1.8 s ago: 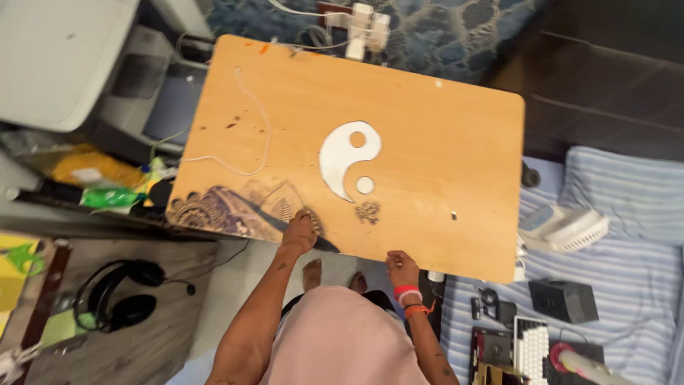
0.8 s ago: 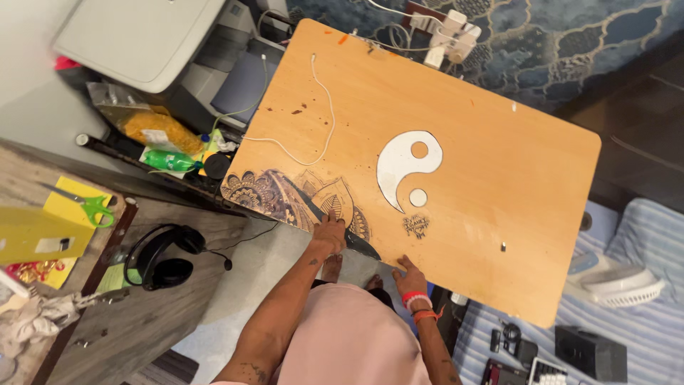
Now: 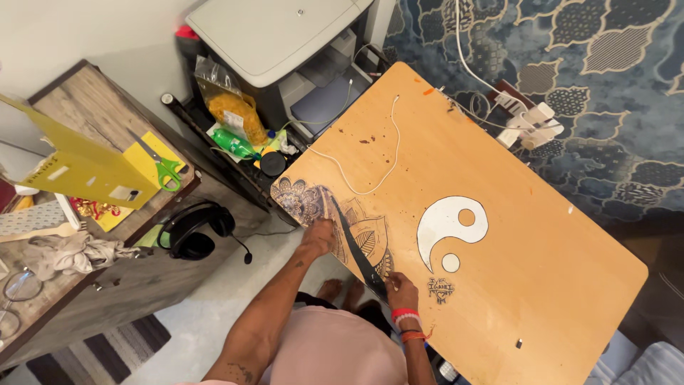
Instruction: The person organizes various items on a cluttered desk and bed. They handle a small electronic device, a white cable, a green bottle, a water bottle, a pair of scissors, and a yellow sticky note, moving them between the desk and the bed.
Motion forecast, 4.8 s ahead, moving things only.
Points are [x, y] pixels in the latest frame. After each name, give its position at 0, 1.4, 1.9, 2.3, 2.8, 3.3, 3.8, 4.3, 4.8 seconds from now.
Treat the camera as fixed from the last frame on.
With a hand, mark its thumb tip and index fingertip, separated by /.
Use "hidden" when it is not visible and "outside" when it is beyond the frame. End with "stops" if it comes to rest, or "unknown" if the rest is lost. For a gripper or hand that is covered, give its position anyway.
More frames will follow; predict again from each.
black USB cable: [369, 51] [386, 51] [394, 53] [401, 41] [455, 75] [435, 143] [419, 142] [429, 141] [430, 143]
left hand: [330, 235]/[330, 231] [371, 74]/[371, 69] [386, 51]/[387, 53] [409, 12]/[414, 15] [454, 98]/[460, 98] [413, 202]/[412, 201] [391, 193]/[390, 188] [404, 193]/[408, 192] [438, 230]/[438, 223]
right hand: [388, 280]/[391, 276] [399, 201]/[411, 188] [392, 195]/[412, 184] [390, 195]/[411, 184] [399, 192]/[410, 189] [426, 233]/[429, 228] [429, 254]/[434, 252] [433, 264]/[437, 263] [447, 269]/[449, 270]

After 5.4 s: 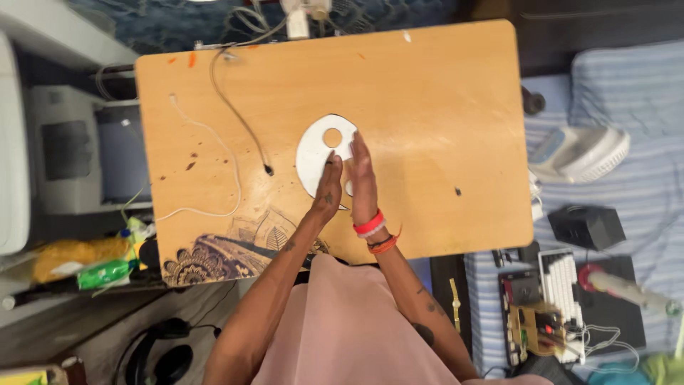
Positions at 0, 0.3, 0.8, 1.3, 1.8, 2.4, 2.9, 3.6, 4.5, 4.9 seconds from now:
left hand: [335, 156]/[334, 149] [288, 134]/[338, 133] [335, 156]/[328, 143] [271, 150]/[319, 144] [333, 178]/[363, 181] [358, 152]/[392, 159] [360, 219]/[360, 192] [322, 232]/[314, 206] [320, 226]/[309, 210] [319, 224]/[308, 208]
right hand: [365, 158]/[355, 136] [327, 170]/[332, 140] [370, 130]/[353, 115] [341, 172]/[350, 152] [366, 192]/[377, 174] [400, 212]/[417, 195] [415, 246]/[422, 240] [416, 235]/[426, 234] [416, 243]/[421, 244] [418, 241]/[421, 240]

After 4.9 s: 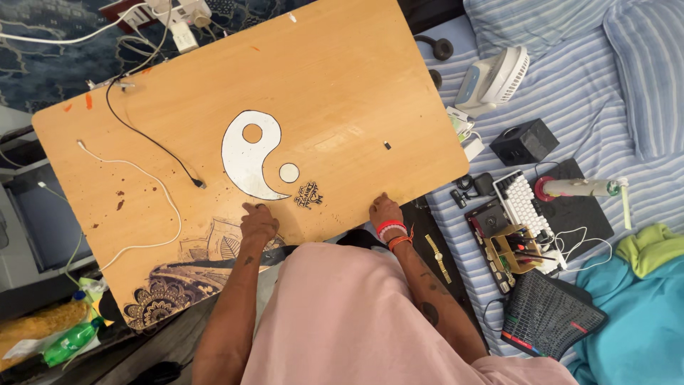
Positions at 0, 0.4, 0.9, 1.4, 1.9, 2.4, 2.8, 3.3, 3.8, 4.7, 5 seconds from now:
left hand: [274, 220]/[259, 208] [275, 212]/[263, 205] [292, 204]/[280, 182] [216, 246]/[206, 246] [178, 318]/[150, 331] [166, 317]/[143, 318] [163, 322]/[149, 317] [168, 320]/[151, 320] [172, 341]/[162, 342] [162, 360]/[161, 357] [116, 334]/[110, 328]
right hand: [372, 206]/[375, 204] [374, 198]/[378, 193] [338, 166]/[360, 128] [311, 210]/[320, 177] [265, 254]/[246, 230] [256, 280]/[215, 258] [256, 262]/[214, 256] [257, 276]/[216, 257] [188, 294]/[180, 287] [103, 295]/[101, 296] [91, 290]/[87, 287]

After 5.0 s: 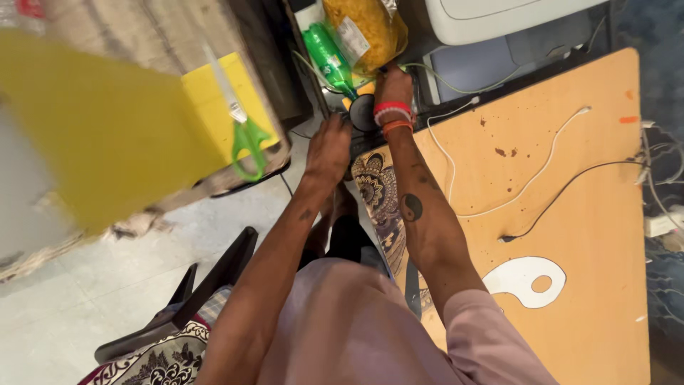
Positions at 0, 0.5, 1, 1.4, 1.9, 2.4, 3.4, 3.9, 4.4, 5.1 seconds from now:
green plastic soda bottle: [328, 59] [327, 56] [348, 71] [406, 103] [431, 127] [432, 142] [445, 148] [458, 149] [414, 131] [382, 100]
blue bottle cap: hidden hidden hidden [441, 104] [453, 123] [464, 128] [489, 145] [508, 161] [452, 129] hidden
left hand: [342, 138]/[348, 126] [353, 101]/[351, 101] [363, 98]/[366, 77] [413, 117]/[406, 88] [440, 130]/[450, 103] [452, 148]/[451, 125] [483, 157]/[471, 134] [497, 161]/[492, 134] [459, 145]/[446, 121] [397, 102]/[399, 83]
right hand: [381, 77]/[384, 69] [379, 83]/[381, 85] [396, 81]/[399, 76] [433, 116]/[443, 88] [452, 141]/[457, 112] [454, 145]/[466, 124] [488, 165]/[493, 135] [507, 197]/[533, 136] [476, 148]/[473, 114] [399, 57]/[423, 79]

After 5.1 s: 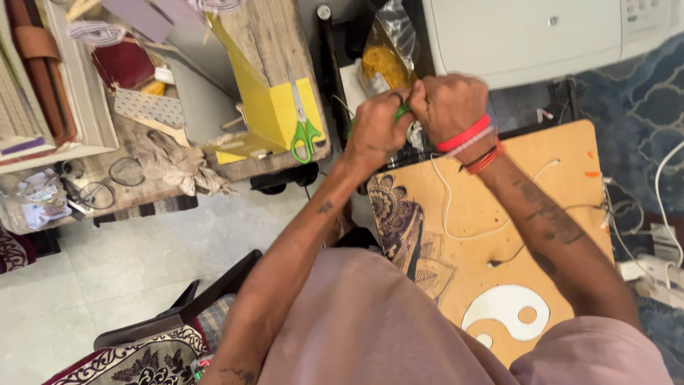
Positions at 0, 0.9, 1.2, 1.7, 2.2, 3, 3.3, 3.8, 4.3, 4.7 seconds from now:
green plastic soda bottle: [400, 111] [360, 90] [353, 99] [361, 101] [389, 109] [222, 300] [134, 342] [63, 348] outside outside
blue bottle cap: hidden [365, 67] [346, 73] [357, 78] [380, 84] [212, 248] [80, 320] [7, 337] outside outside
grey shaker bottle with red lid: [358, 30] [373, 12] [373, 16] outside [339, 74] [274, 234] [175, 246] [112, 259] outside outside
clear water bottle with red label: hidden outside outside outside hidden hidden hidden [183, 9] outside outside
left hand: [410, 115]/[412, 102] [375, 74]/[359, 60] [356, 80]/[348, 66] [378, 71]/[361, 76] [441, 120]/[381, 66] [261, 277]/[223, 238] [153, 306]/[97, 313] [72, 310]/[13, 319] outside outside
right hand: [413, 83]/[428, 100] outside outside outside unknown

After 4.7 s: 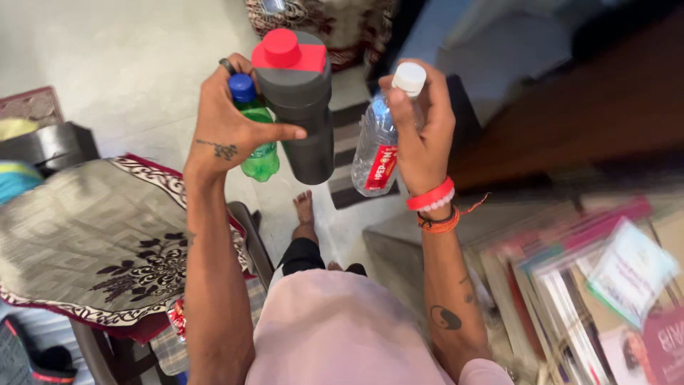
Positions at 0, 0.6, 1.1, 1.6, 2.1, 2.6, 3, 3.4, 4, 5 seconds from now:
green plastic soda bottle: [255, 139] outside outside outside outside outside outside outside outside outside
blue bottle cap: [242, 87] outside outside outside outside outside outside outside outside hidden
grey shaker bottle with red lid: [298, 107] outside outside outside outside outside outside outside outside outside
clear water bottle with red label: [383, 139] outside outside outside outside outside stops
left hand: [303, 132]/[256, 90] outside outside outside outside outside outside outside outside outside
right hand: [397, 89]/[405, 67] outside outside outside outside outside outside outside outside outside

